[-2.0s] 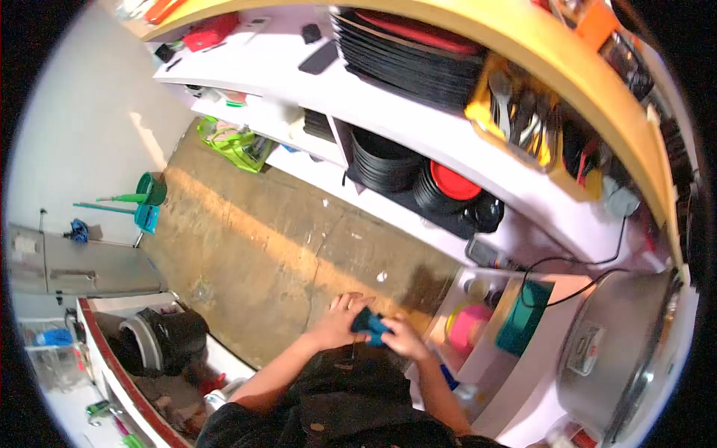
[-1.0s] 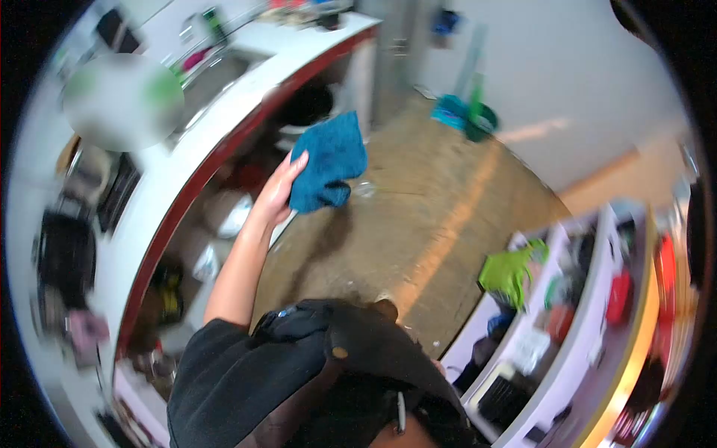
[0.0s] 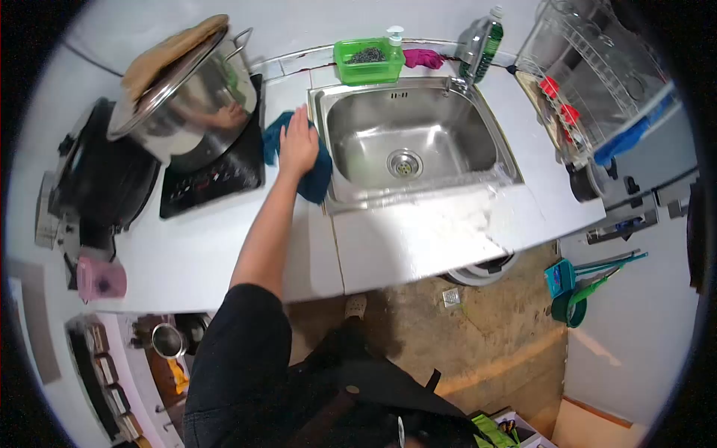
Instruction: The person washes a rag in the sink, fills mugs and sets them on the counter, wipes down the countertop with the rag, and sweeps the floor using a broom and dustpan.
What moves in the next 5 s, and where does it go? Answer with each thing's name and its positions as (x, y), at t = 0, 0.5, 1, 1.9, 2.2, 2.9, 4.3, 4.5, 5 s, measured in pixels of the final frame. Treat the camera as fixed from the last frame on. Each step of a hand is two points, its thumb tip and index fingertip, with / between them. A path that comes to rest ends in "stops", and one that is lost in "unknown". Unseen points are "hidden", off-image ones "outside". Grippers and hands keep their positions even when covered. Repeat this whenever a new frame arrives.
teal cleaning rag: (300, 157) (309, 117) (218, 269) (175, 310) (127, 328) outside (428, 179) (512, 168) (534, 201)
left hand: (314, 131)/(304, 109) (305, 96)/(294, 82) (205, 276)/(192, 257) (124, 338)/(120, 327) (100, 330)/(99, 327) outside (472, 193)/(484, 190) (562, 191)/(576, 181) (592, 295)/(597, 294)
right hand: (437, 390)/(433, 391) (435, 358)/(436, 354) (436, 358)/(436, 354) (374, 404)/(378, 399) (315, 379)/(319, 374) (251, 354)/(257, 351) (418, 409)/(412, 411) (444, 408)/(440, 405) (414, 412)/(408, 409)

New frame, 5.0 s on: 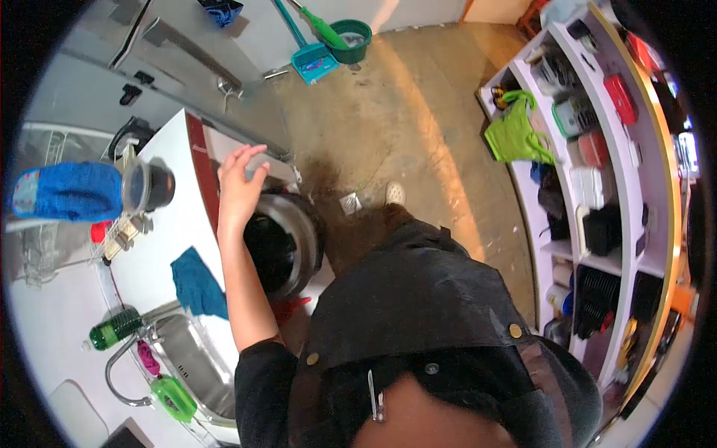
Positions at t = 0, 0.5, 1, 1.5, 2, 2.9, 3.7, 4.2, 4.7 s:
teal broom: (295, 29) (295, 29) (277, 13) (269, 30) (312, 53) (402, 112) (461, 160) (409, 243) (378, 130)
teal long-handled dustpan: (314, 63) (314, 63) (314, 63) (311, 62) (322, 85) (385, 145) (386, 142) (342, 122) (341, 122)
left hand: (261, 166)/(261, 148) (284, 31)/(280, 25) outside outside outside (434, 69)/(428, 72) (494, 129)/(493, 129) (423, 179)/(428, 182) (401, 76)/(395, 86)
right hand: (464, 286)/(461, 288) (488, 98)/(486, 101) (457, 79)/(457, 84) (454, 36)/(455, 44) outside (421, 74)/(414, 76) (397, 60)/(392, 63) (336, 40)/(330, 44) (318, 40)/(315, 45)

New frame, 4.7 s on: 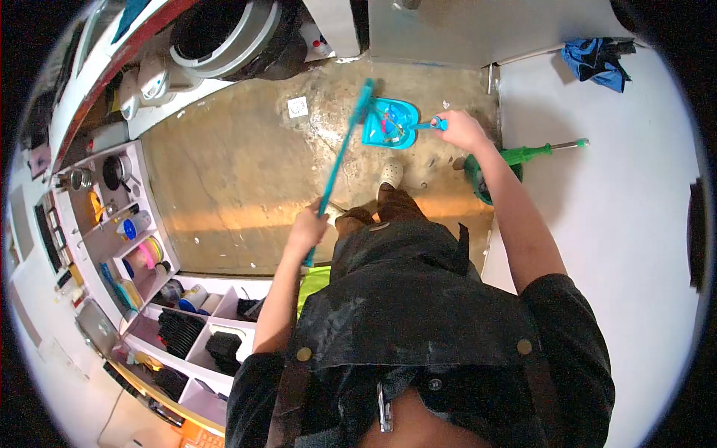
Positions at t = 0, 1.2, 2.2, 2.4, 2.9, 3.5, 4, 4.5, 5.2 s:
teal broom: (339, 159) (418, 145) (461, 106) (460, 111) (426, 170) (438, 257) (381, 173) (328, 122) (231, 132)
teal long-handled dustpan: (391, 123) (451, 142) (435, 187) (416, 197) (381, 237) (362, 262) (342, 261) (312, 228) (241, 219)
left hand: (322, 214)/(319, 201) (387, 185)/(386, 175) (414, 82)/(426, 82) (408, 76)/(424, 77) (380, 146)/(392, 145) (418, 247)/(420, 238) (341, 141)/(350, 138) (281, 105)/(290, 104) (190, 126)/(199, 121)
right hand: (438, 132)/(435, 125) (500, 198)/(501, 192) (397, 273)/(403, 272) (376, 275)/(381, 276) (326, 304)/(331, 305) (289, 326)/(294, 326) (274, 328)/(279, 328) (235, 306)/(242, 307) (194, 290)/(199, 290)

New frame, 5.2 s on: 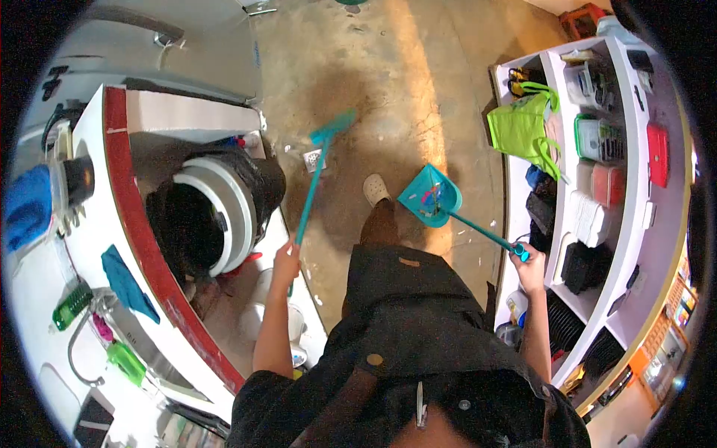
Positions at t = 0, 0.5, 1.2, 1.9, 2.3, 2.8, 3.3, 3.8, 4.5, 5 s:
teal broom: (314, 188) (341, 219) (411, 169) (403, 226) (404, 285) (386, 283) (402, 278) (362, 291) (394, 340) (366, 328)
teal long-handled dustpan: (430, 196) (454, 253) (449, 256) (471, 308) (477, 311) (481, 313) (493, 318) (464, 316) (436, 329) (451, 338)
left hand: (297, 242)/(295, 233) (350, 243)/(351, 247) (381, 198)/(380, 192) (378, 262)/(376, 253) (374, 322)/(374, 310) (363, 334)/(357, 321) (381, 321)/(373, 307) (354, 319)/(349, 311) (384, 361)/(383, 357) (378, 341)/(377, 342)
right hand: (516, 255)/(516, 248) (501, 323)/(503, 318) (482, 347)/(485, 342) (494, 360)/(497, 355) (497, 358)/(500, 353) (504, 356)/(506, 352) (503, 363)/(507, 358) (493, 352)/(495, 344) (470, 343)/(471, 337) (487, 342)/(488, 336)

